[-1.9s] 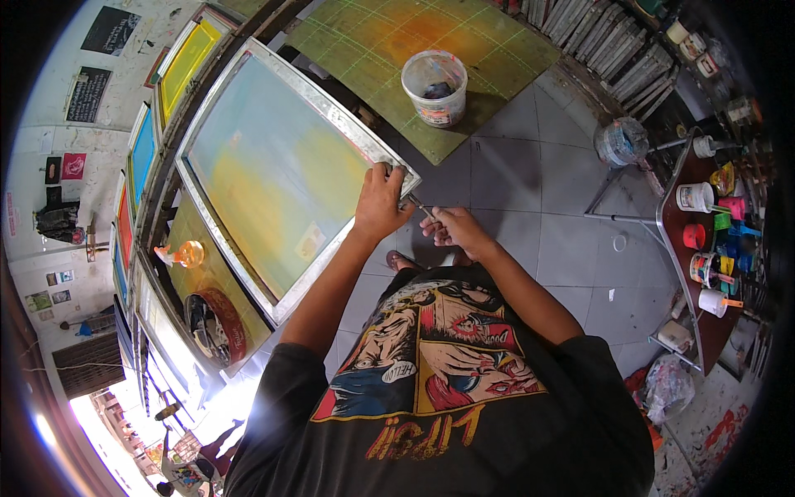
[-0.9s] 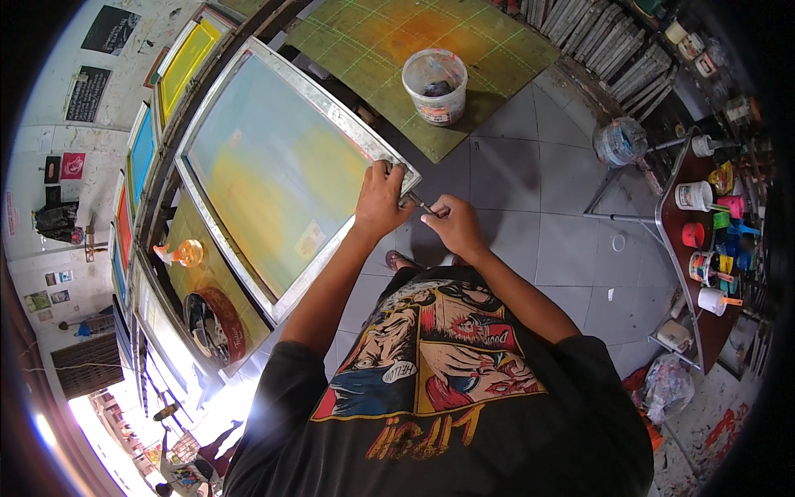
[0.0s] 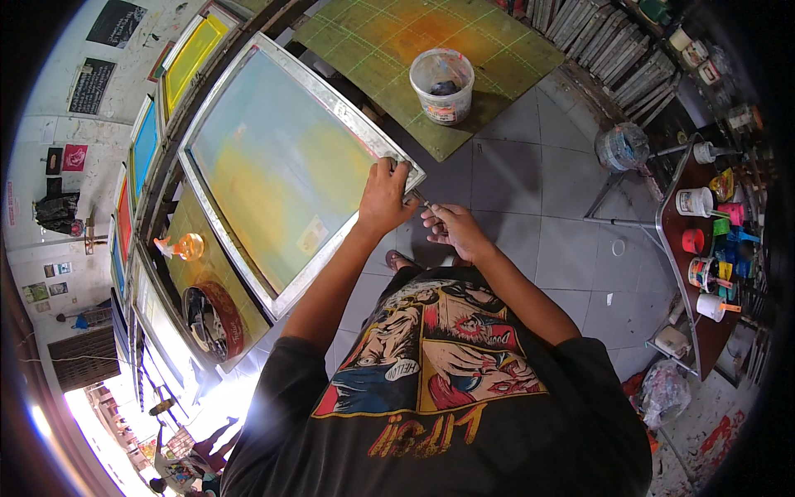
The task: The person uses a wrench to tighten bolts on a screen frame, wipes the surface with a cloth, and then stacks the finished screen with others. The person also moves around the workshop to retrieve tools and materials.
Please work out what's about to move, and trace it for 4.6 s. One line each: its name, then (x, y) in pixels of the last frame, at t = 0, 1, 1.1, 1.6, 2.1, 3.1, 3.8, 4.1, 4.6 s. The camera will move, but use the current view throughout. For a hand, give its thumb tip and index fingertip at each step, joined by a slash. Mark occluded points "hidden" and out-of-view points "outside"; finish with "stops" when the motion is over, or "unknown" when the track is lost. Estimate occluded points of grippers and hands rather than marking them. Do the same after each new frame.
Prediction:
aluminium screen frame with yellow-blue mesh: (278, 173) (278, 171) (278, 171) (278, 172) (282, 172) (275, 165) (275, 165) (276, 164) (291, 155)
small metal wrench: (426, 205) (428, 206) (427, 205) (428, 206) (449, 207) (335, 261) (330, 274) hidden hidden
left hand: (410, 198)/(406, 168) (411, 199)/(404, 170) (411, 199)/(405, 169) (411, 198)/(405, 167) (412, 207)/(401, 173) (186, 330)/(183, 323) (201, 354)/(204, 352) (196, 361)/(196, 359) (276, 278)/(278, 277)
right hand: (430, 210)/(426, 217) (432, 208)/(428, 216) (433, 208)/(429, 215) (428, 213)/(430, 213) (447, 221)/(450, 224) (338, 261)/(336, 257) (331, 275)/(334, 271) (353, 221)/(358, 210) (404, 142)/(429, 133)

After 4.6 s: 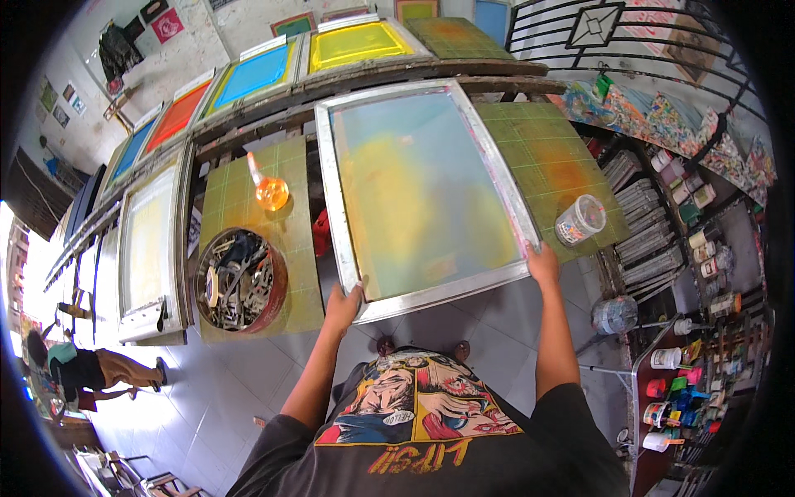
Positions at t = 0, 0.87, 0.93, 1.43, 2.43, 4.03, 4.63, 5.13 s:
aluminium screen frame with yellow-blue mesh: (422, 193) (668, 168) (697, 190) (741, 268) (642, 180) (554, 70) (512, 39) (486, 26)
left hand: (359, 284)/(349, 285) (560, 272)/(541, 235) (608, 271)/(592, 234) (680, 269)/(674, 260) (626, 222)/(619, 231) (574, 89)/(565, 96) (531, 49)/(522, 53) (493, 26)/(486, 26)
right hand: (528, 242)/(540, 245) (726, 351)/(730, 345) (734, 372)/(738, 369) unknown

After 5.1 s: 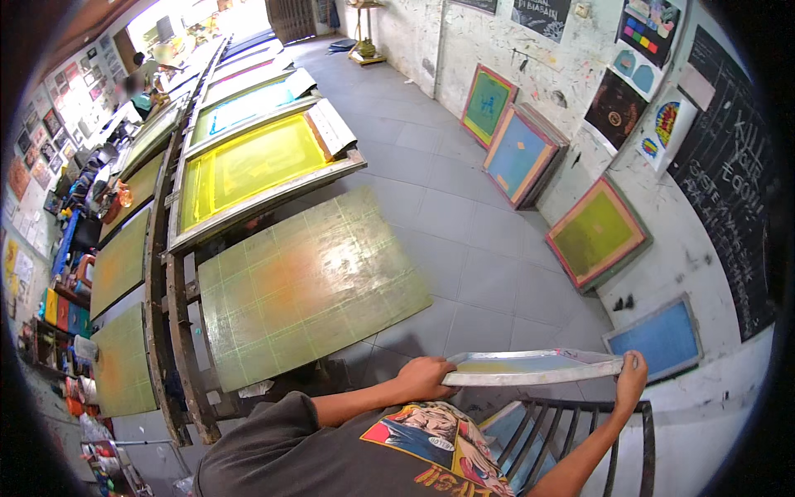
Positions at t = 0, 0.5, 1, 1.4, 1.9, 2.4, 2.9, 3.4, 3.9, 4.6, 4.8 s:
aluminium screen frame with yellow-blue mesh: (532, 367) (551, 296) (548, 245) (521, 209) (508, 177) (502, 164) (508, 167) stops
left hand: (447, 391)/(449, 372) (512, 294)/(509, 278) (530, 194)/(525, 184) (501, 165)/(493, 156) (437, 208)/(430, 215) (426, 120)/(424, 124) (438, 122)/(435, 127) (441, 110)/(437, 115) stops
right hand: (631, 355)/(630, 356) (588, 275)/(592, 253) (569, 215)/(568, 207) (554, 178)/(555, 177) (525, 149)/(529, 150) (518, 139)/(523, 142) (520, 136)/(525, 139) stops

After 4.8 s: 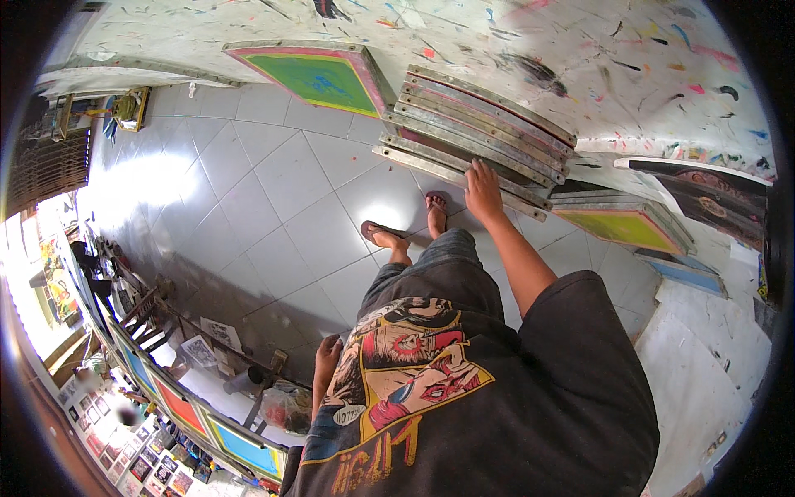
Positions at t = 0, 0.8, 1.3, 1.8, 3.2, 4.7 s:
aluminium screen frame with yellow-blue mesh: (455, 176) (455, 167) (454, 163) (433, 172) (433, 172) hidden
left hand: (339, 343)/(338, 337) (338, 340)/(338, 334) (345, 337)/(346, 332) (345, 337)/(344, 332) (526, 379)/(530, 375) (536, 477)/(535, 476)
right hand: (467, 189)/(469, 173) (478, 170)/(476, 149) (474, 172)/(474, 150) (470, 166)/(483, 131) (379, 303)/(370, 296) (514, 479)/(514, 473)

